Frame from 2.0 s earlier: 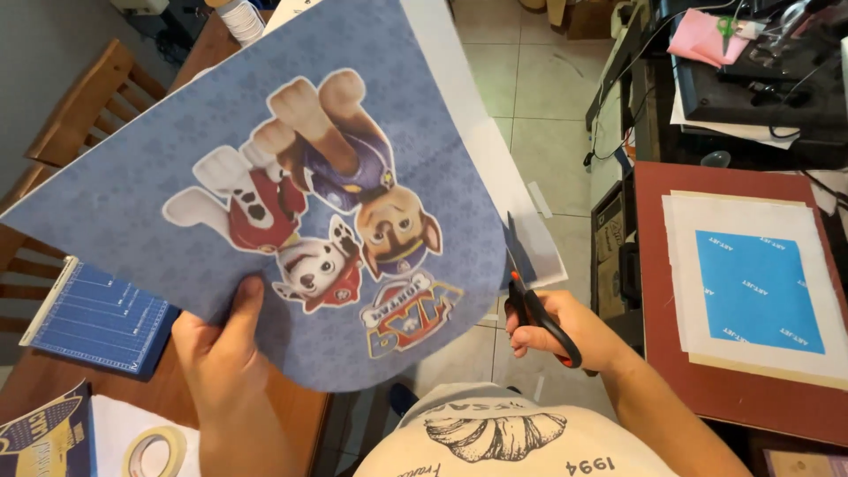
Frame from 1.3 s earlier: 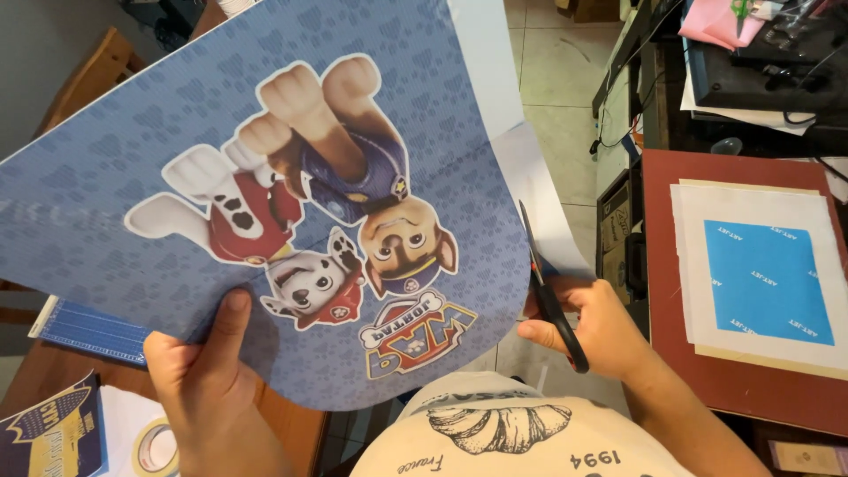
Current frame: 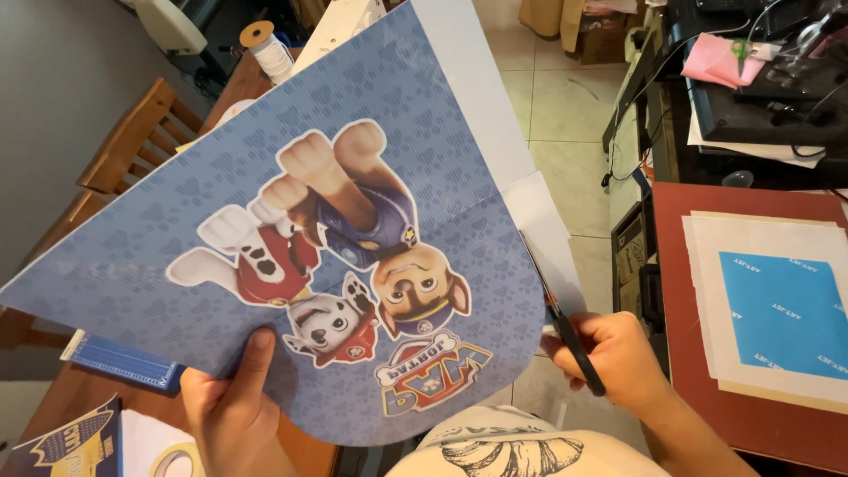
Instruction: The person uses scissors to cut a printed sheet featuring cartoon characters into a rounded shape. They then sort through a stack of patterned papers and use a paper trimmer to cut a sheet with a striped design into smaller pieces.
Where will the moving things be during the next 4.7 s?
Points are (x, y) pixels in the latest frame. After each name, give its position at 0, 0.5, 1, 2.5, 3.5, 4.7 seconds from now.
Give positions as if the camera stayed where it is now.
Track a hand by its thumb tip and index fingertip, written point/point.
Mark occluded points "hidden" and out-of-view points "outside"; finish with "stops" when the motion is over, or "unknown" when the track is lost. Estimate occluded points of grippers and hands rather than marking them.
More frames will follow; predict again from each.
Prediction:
blue Paw Patrol printed sheet: (338, 245) (353, 250) (366, 259) (405, 280) (425, 284) (448, 287)
black and red scissors: (560, 318) (567, 311) (574, 321) (589, 300) (599, 272) (601, 220)
left hand: (263, 329)/(269, 317) (277, 329)/(270, 299) (281, 340)/(255, 303) (312, 341)/(286, 311) (329, 340)/(313, 309) (349, 330)/(348, 317)
right hand: (551, 348)/(551, 357) (561, 348)/(558, 349) (538, 349)/(539, 340) (542, 331)/(540, 313) (557, 314)/(550, 287) (565, 263)/(556, 246)

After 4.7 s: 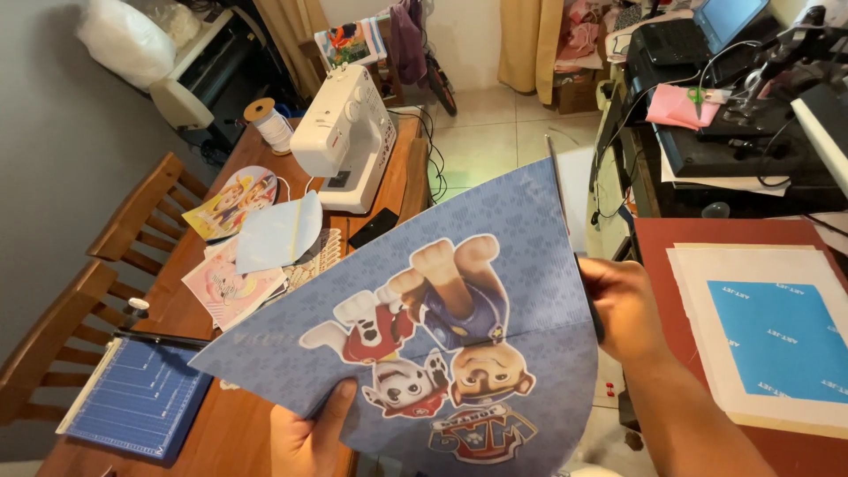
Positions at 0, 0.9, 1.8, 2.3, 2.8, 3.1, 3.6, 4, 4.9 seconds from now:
blue Paw Patrol printed sheet: (437, 325) (349, 336) (223, 230) (225, 187) (214, 197) (214, 197) (214, 197) hidden hidden
black and red scissors: (575, 254) (488, 284) (383, 259) (404, 241) (359, 241) (335, 241) (301, 228) (306, 234) (306, 234)
stack of printed papers with pink Minnie Mouse top sheet: (231, 282) (231, 282) (231, 282) (231, 282) (231, 282) (233, 285) (265, 310) (299, 330) (273, 340)
left hand: (349, 376)/(348, 363) (341, 404)/(347, 396) (248, 288)/(250, 288) (240, 223)/(239, 231) (232, 243)/(222, 249) (271, 293)/(251, 288) (311, 318)/(279, 307) (332, 350)/(305, 336) (285, 326)/(281, 322)
right hand: (549, 297)/(539, 282) (471, 323)/(478, 311) (367, 272)/(373, 260) (389, 277)/(389, 271) unknown

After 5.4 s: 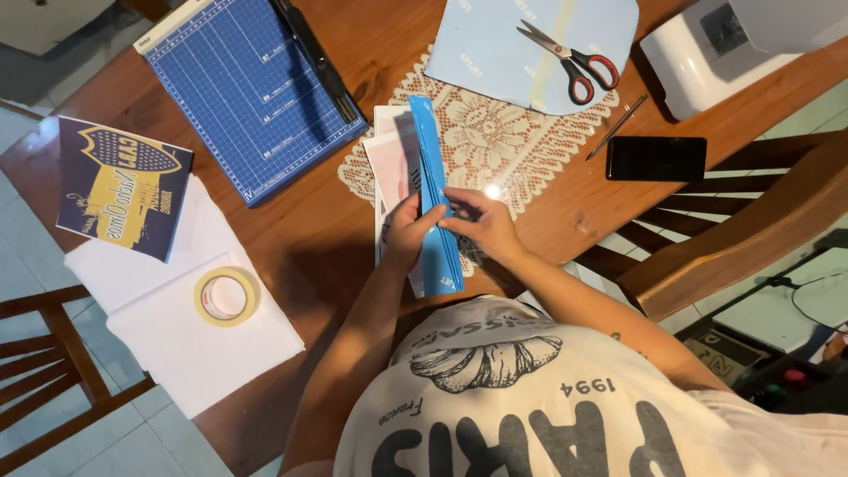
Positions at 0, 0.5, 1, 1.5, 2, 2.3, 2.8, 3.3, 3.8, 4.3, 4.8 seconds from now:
left hand: (444, 205)/(444, 192) (445, 211)/(444, 203) (442, 211)/(440, 197) (438, 215)/(439, 194) (365, 222)/(358, 188) (398, 220)/(396, 194) (438, 213)/(428, 190) (444, 216)/(430, 186) (413, 220)/(403, 191) (454, 221)/(432, 185) (455, 224)/(425, 186)
right hand: (438, 224)/(446, 189) (440, 225)/(446, 195) (452, 214)/(448, 196) (457, 211)/(459, 199) (480, 190)/(486, 198) (462, 196)/(480, 165) (438, 226)/(439, 191) (450, 220)/(444, 200) (462, 201)/(471, 213) (443, 211)/(442, 198) (451, 211)/(446, 204)

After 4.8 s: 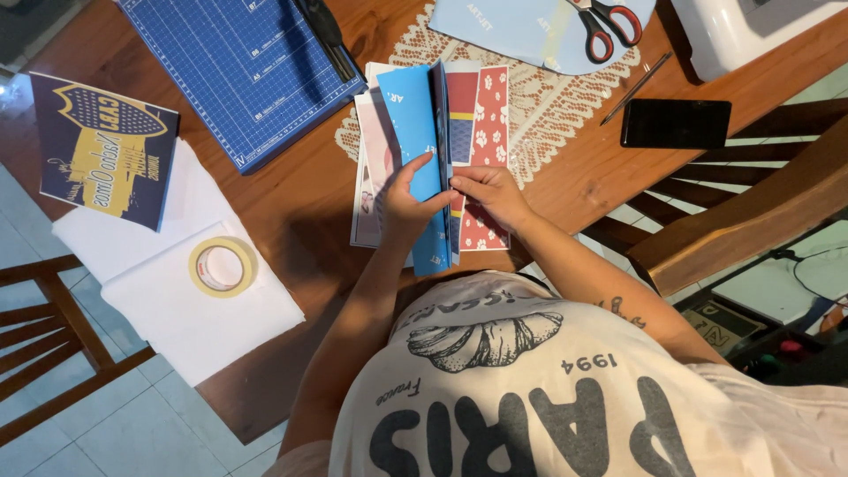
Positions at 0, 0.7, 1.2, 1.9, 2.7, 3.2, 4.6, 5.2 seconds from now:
stack of printed papers with pink Minnie Mouse top sheet: (417, 159) (411, 160) (417, 159) (417, 159) (416, 159) (349, 171) (428, 172) (419, 166)
sheet with full-width red, yellow and blue stripes: (462, 146) (458, 153) (461, 149) (462, 148) (457, 149) (441, 137) (310, 113) (278, 103)
left hand: (460, 194)/(428, 153) (435, 191)/(420, 158) (460, 197)/(429, 154) (453, 191)/(427, 154) (451, 197)/(429, 155) (359, 215)/(339, 179) (437, 208)/(429, 187) (442, 211)/(425, 170)
right hand: (455, 180)/(450, 172) (465, 175)/(474, 134) (449, 176)/(447, 163) (450, 187)/(452, 167) (450, 175)/(447, 163) (495, 150)/(517, 119) (364, 124)/(369, 129) (440, 192)/(444, 167)

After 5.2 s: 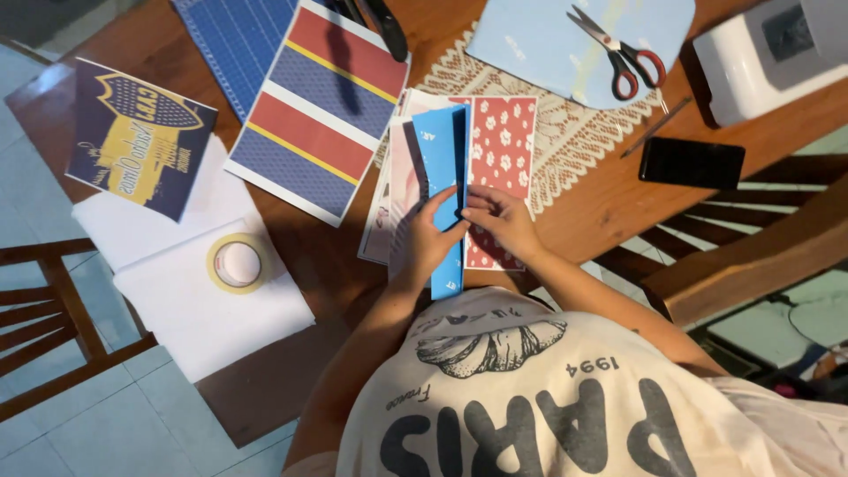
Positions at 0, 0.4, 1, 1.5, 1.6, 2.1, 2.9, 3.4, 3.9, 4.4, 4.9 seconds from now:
stack of printed papers with pink Minnie Mouse top sheet: (448, 183) (448, 184) (446, 180) (440, 178) (437, 176) (397, 177) (454, 177) (453, 177) (453, 186) (510, 189) (505, 181)
half-white sheet with two red, yellow and blue striped panels: hidden hidden hidden (479, 173) (482, 176) (486, 162) (324, 139) stops
left hand: (467, 227)/(454, 187) (479, 229)/(456, 185) (477, 223)/(453, 181) (476, 226)/(455, 185) (469, 225)/(452, 184) (406, 215)/(391, 178) (459, 209)/(441, 181) (475, 213)/(449, 169) (435, 217)/(403, 186) (455, 217)/(420, 177) (452, 201)/(448, 192)
right hand: (466, 210)/(470, 186) (469, 214)/(472, 187) (471, 211)/(469, 192) (473, 215)/(473, 197) (471, 213)/(470, 196) (534, 174)/(539, 186) (445, 138)/(441, 127) (478, 193)/(477, 179) (506, 184)/(529, 182) (555, 200)/(562, 192) (552, 192)/(554, 173)

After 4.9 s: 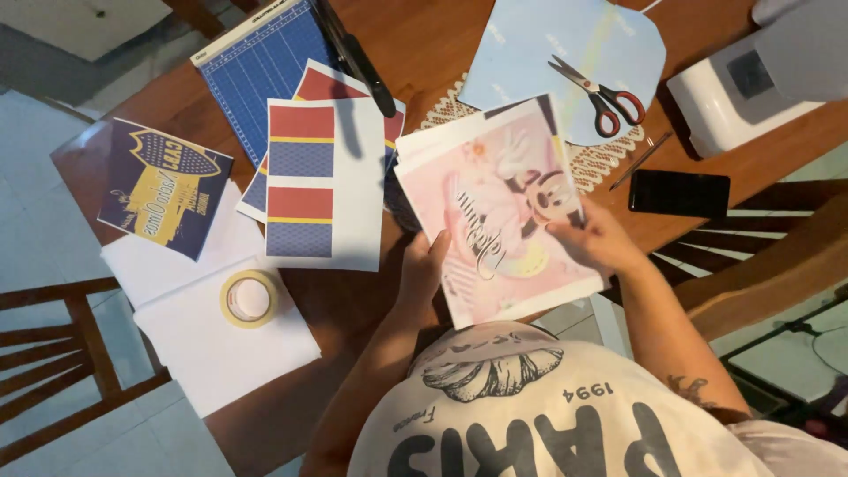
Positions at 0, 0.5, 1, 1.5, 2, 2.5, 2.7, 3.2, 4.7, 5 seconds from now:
stack of printed papers with pink Minnie Mouse top sheet: (500, 215) (472, 47) (467, 56) stops
sheet with full-width red, yellow and blue stripes: (329, 83) (329, 83) (320, 83) (438, 147) (398, 224) hidden hidden hidden hidden hidden
half-white sheet with two red, yellow and blue striped panels: (325, 183) (318, 178) (317, 174) (360, 197) (392, 232) (392, 242) (394, 249) (393, 265) (390, 306) (391, 308)
left hand: (448, 235)/(444, 227) (394, 252)/(345, 211) (310, 241)/(285, 240) (321, 263)/(311, 252) (349, 278)/(344, 267) (335, 280)/(342, 286) (331, 287)/(340, 290) (322, 294)/(333, 309) (328, 320)/(336, 344) (329, 320)/(341, 335)
right hand: (540, 224)/(541, 207) (501, 35)/(496, 12) (358, 117)/(377, 103) (434, 195)/(433, 188) (442, 217)/(441, 201) (458, 215)/(465, 168) (472, 202)/(491, 149) (497, 200)/(498, 179) (425, 241)/(405, 262) (422, 240)/(401, 264)

